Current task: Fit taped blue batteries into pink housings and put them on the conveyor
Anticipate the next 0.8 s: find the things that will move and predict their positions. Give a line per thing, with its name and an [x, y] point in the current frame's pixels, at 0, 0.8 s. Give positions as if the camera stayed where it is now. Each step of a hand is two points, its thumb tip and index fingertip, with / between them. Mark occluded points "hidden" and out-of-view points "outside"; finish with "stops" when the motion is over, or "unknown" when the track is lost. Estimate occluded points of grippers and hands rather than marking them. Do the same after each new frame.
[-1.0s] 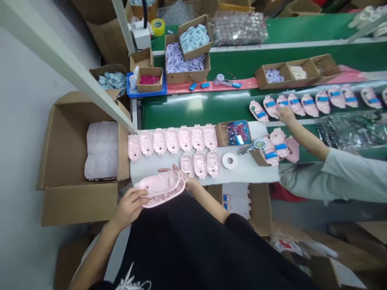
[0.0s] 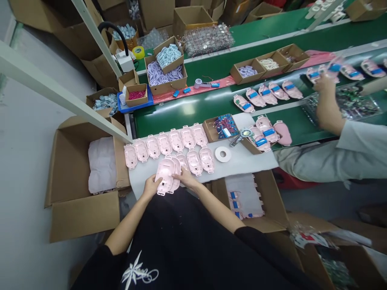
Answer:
right hand: [173, 177]/[172, 167] [177, 178]/[177, 174]

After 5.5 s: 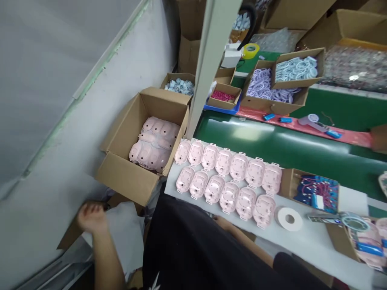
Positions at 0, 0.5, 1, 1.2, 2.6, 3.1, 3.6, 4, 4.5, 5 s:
pink plastic housing: hidden [146, 149] [160, 145] [149, 143] [175, 191] [174, 174] [178, 174] stops
white tape roll: [290, 219] [290, 219] [290, 219] [290, 219] [290, 219] [290, 219] [290, 219] [292, 212] [295, 228] [297, 239]

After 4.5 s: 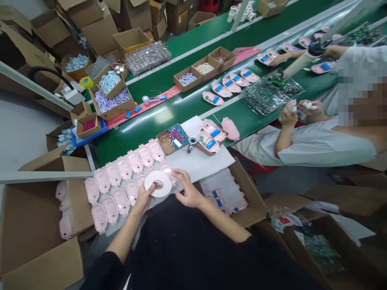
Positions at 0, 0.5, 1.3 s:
white tape roll: [158, 184] [154, 194] [125, 215]
left hand: [156, 183]/[157, 182] [150, 197]/[151, 194] [118, 216]/[119, 218]
right hand: [175, 190]/[168, 176] [174, 188]/[174, 190] [174, 145]/[176, 139]

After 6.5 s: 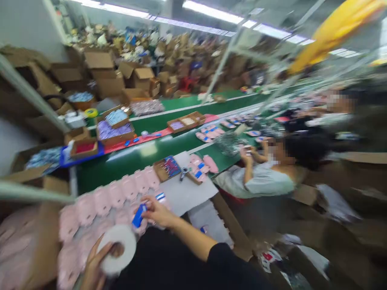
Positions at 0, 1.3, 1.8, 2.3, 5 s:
white tape roll: [117, 249] [122, 255] [108, 262] [94, 269] [86, 227]
blue battery with wires: [139, 215] [125, 240] [126, 224] [169, 163] [148, 205]
left hand: [117, 236]/[117, 234] [130, 253]/[128, 248] unknown
right hand: [141, 219]/[138, 206] [126, 253]/[118, 243] [125, 244]/[125, 219] [151, 178]/[149, 171] [146, 206]/[146, 232]

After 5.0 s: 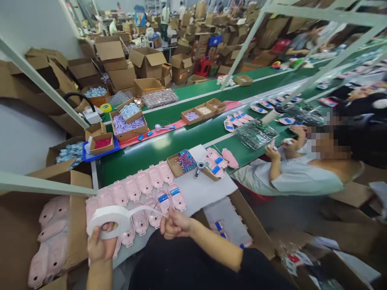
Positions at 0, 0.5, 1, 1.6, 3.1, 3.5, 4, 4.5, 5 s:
white tape roll: [109, 222] [109, 247] [108, 273] [138, 241] [130, 249] [107, 269] [105, 275] [104, 277] [110, 274]
blue battery with wires: hidden hidden [177, 153] [157, 208] [148, 216] [151, 202] [151, 209] stops
right hand: [163, 204]/[164, 230] [175, 161]/[174, 163] [179, 153]/[178, 151] [161, 211]/[157, 197] [146, 215]/[145, 204] [151, 208]/[148, 202] [153, 209]/[150, 210] [153, 214]/[152, 210] [157, 217]/[155, 217]

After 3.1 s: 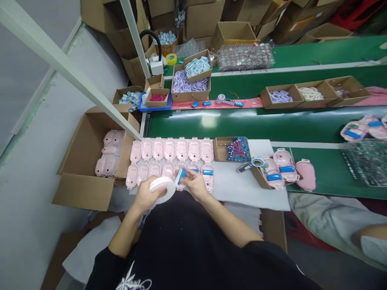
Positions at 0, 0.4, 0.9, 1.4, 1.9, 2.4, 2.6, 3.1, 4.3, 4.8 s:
white tape roll: [162, 189] [141, 191] [138, 193] [138, 194] [142, 195] [143, 196] [143, 196] [142, 194] hidden [122, 216]
blue battery with wires: [181, 175] [180, 167] [178, 171] stops
left hand: [167, 189]/[164, 186] [142, 185]/[140, 185] [139, 188]/[138, 188] [139, 189]/[138, 189] [144, 190]/[143, 190] [146, 190]/[144, 190] [146, 190]/[144, 191] [141, 188]/[141, 185] unknown
right hand: [183, 173]/[183, 164] [180, 171]/[179, 165] [181, 172]/[178, 172] [180, 176]/[179, 173] [181, 180]/[179, 179] unknown

